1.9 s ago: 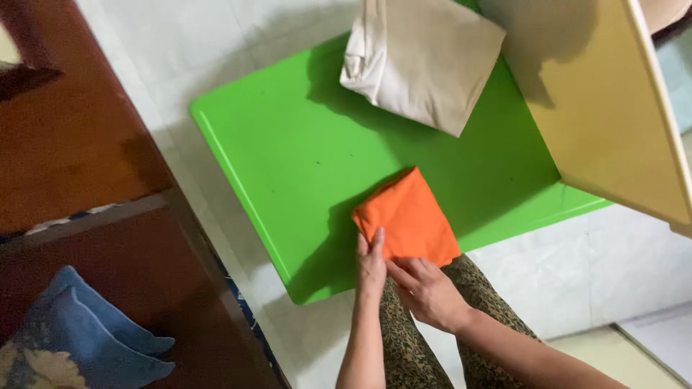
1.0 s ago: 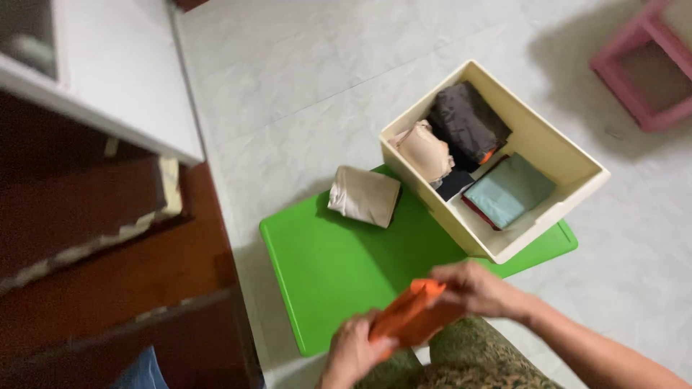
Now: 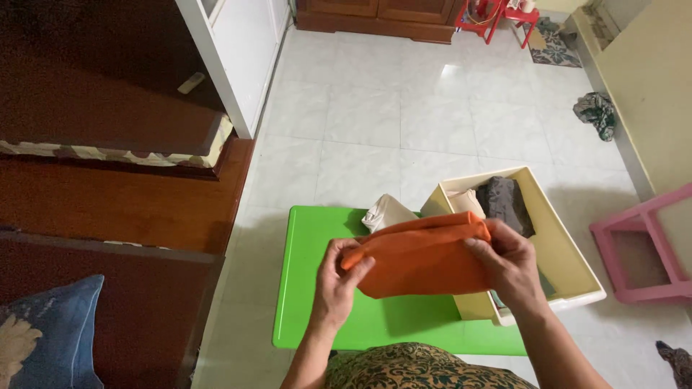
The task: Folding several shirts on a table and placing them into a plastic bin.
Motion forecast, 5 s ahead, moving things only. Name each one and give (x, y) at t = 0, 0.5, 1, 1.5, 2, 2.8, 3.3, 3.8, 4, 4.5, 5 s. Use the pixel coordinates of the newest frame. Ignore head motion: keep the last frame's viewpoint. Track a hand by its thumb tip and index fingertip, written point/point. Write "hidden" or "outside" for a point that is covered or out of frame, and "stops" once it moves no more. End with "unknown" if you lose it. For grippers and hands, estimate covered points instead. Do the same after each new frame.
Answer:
orange shirt: (422, 257) (386, 262) (401, 253) (375, 262) (426, 275) (536, 299) (539, 292) (546, 293) (554, 295) stops
white shirt: (388, 213) (388, 213) (388, 213) (388, 213) (388, 213) (388, 213) (388, 213) (388, 213) (388, 213) (421, 229) (405, 232)
left hand: (367, 260)/(364, 252) (336, 251)/(336, 240) (376, 280)/(372, 240) (358, 268)/(361, 254) (434, 323)/(448, 305) unknown
right hand: (470, 244)/(464, 230) (436, 260)/(442, 254) (415, 249)/(414, 226) (418, 239)/(422, 221) (447, 279)/(447, 275) (556, 299)/(568, 305) (541, 294)/(574, 287) (526, 287)/(563, 282) (554, 274)/(580, 264) (434, 231)/(441, 211) (417, 234)/(418, 226)

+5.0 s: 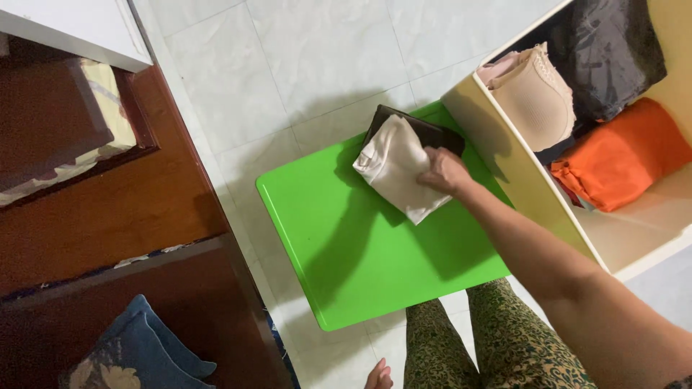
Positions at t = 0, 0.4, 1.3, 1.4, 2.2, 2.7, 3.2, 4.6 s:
white shirt: (402, 169) (382, 276) (484, 325) (500, 338) (409, 254) (404, 243) (429, 246) (413, 238)
left hand: (386, 374)/(384, 361) (347, 321)/(357, 308) (466, 356)/(465, 310) (483, 363)/(475, 320) (346, 295)/(334, 289) (387, 257)/(371, 244) (337, 275)/(335, 263) (332, 252)/(316, 245)
right hand: (419, 183)/(416, 164) (408, 296)/(388, 273) outside/(499, 346) (527, 388)/(505, 349) (488, 263)/(492, 244) (417, 257)/(427, 236) (528, 253)/(525, 239) (519, 241)/(530, 228)

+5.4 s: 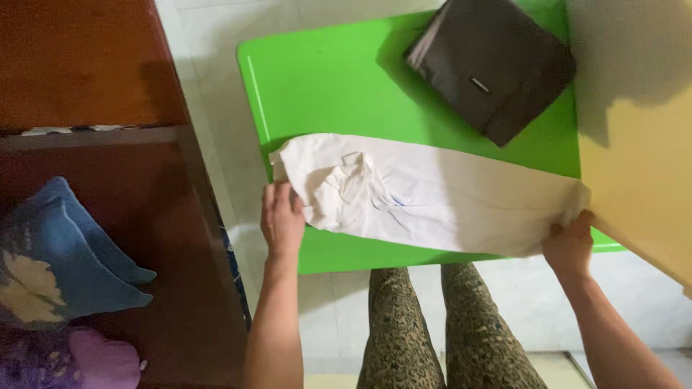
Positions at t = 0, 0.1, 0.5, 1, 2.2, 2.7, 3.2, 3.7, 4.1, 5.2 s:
white shirt: (427, 197) (426, 197) (424, 200) (421, 208) (416, 206) (404, 193) (407, 196) (406, 191) (407, 188) (413, 188)
left hand: (296, 197)/(291, 187) (314, 200)/(303, 186) (291, 232)/(295, 215) (305, 211)/(301, 194) (365, 218)/(369, 197) (352, 197)/(347, 174) (339, 146)/(309, 130) stops
right hand: (560, 226)/(576, 215) (558, 229)/(575, 216) (557, 229)/(573, 217) (553, 230)/(570, 220) (487, 230)/(495, 206) (491, 204)/(506, 177) (502, 197)/(522, 165) (505, 190)/(524, 162) (507, 188)/(526, 162) (507, 183)/(528, 155)

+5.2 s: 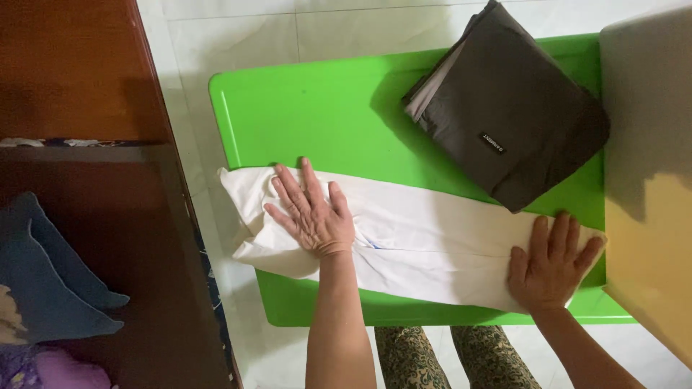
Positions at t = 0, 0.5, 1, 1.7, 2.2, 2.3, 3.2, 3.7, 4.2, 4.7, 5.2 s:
white shirt: (409, 241) (409, 239) (411, 240) (410, 240) (409, 240) (408, 240) (408, 240) (408, 240) (409, 240) (410, 239) (391, 246)
left hand: (333, 183)/(304, 161) (335, 183)/(303, 160) (337, 183)/(305, 160) (337, 184)/(305, 161) (337, 183)/(306, 159) (337, 182)/(307, 158) (339, 183)/(308, 159) (339, 182)/(309, 159) (340, 183)/(309, 158) (340, 181)/(309, 156) (311, 195)/(284, 174)
right hand: (517, 244)/(544, 217) (520, 243)/(545, 217) (524, 245)/(550, 216) (525, 244)/(551, 215) (522, 245)/(549, 217) (522, 246)/(547, 217) (516, 246)/(541, 215) (518, 247)/(542, 216) (519, 246)/(542, 214) (522, 246)/(546, 213) (532, 286)/(588, 270)

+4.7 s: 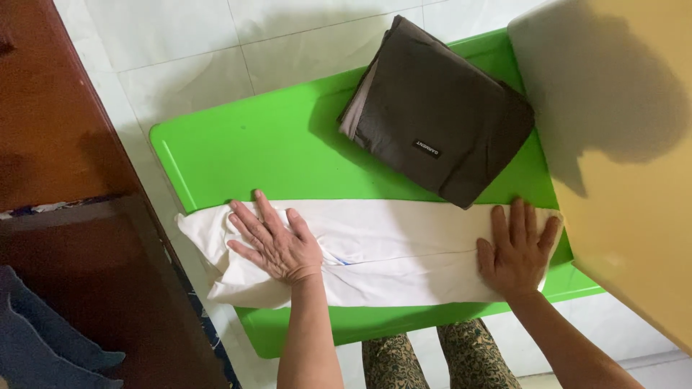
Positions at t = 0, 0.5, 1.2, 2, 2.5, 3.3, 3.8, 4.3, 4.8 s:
white shirt: (370, 252) (352, 263) (376, 256) (385, 260) (379, 256) (383, 252) (374, 249) (409, 257) (391, 246)
left hand: (293, 209)/(258, 192) (266, 229)/(233, 216) (230, 255)/(221, 260) (375, 278)/(365, 266) (357, 243)/(343, 216) (354, 265)/(346, 243) (370, 273)/(364, 249) (405, 288)/(413, 254) (383, 259)/(343, 244)
right hand: (478, 238)/(494, 203) (496, 273)/(541, 250) (524, 302)/(531, 277) (408, 288)/(407, 252) (417, 264)/(416, 238) (435, 271)/(448, 241) (438, 272)/(478, 243) (429, 312)/(441, 271) (404, 284)/(402, 251)

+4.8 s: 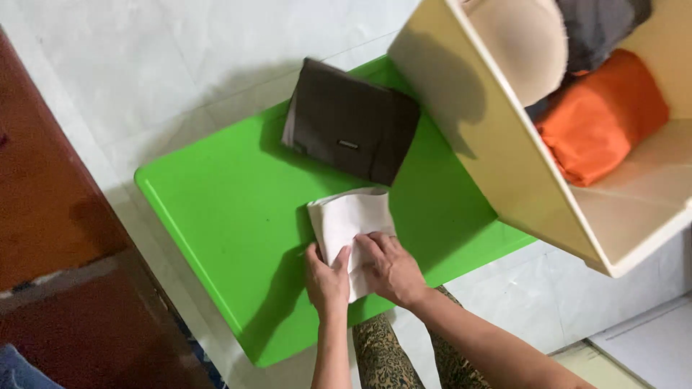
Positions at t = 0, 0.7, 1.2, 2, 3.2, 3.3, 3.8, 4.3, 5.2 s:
white shirt: (353, 236) (651, 201) (599, 114) (618, 108) (637, 79) stops
dark grey shirt with small label: (351, 121) (351, 121) (351, 121) (351, 121) (351, 121) (351, 121) (351, 109) (347, 144) (305, 220)
left hand: (347, 247)/(315, 245) (687, 316)/outside (574, 112)/(569, 109) (571, 112)/(566, 111) (410, 138)/(388, 132) (378, 151)/(356, 156) (356, 130)/(328, 153) (353, 161)/(317, 154) (337, 220)/(319, 198)
right hand: (370, 264)/(360, 236) (670, 241)/(647, 221) (634, 109)/(631, 116) (601, 78)/(622, 80) (490, 70)/outside (485, 59)/outside (482, 48)/(490, 43) (481, 50)/(489, 41) (477, 46)/outside

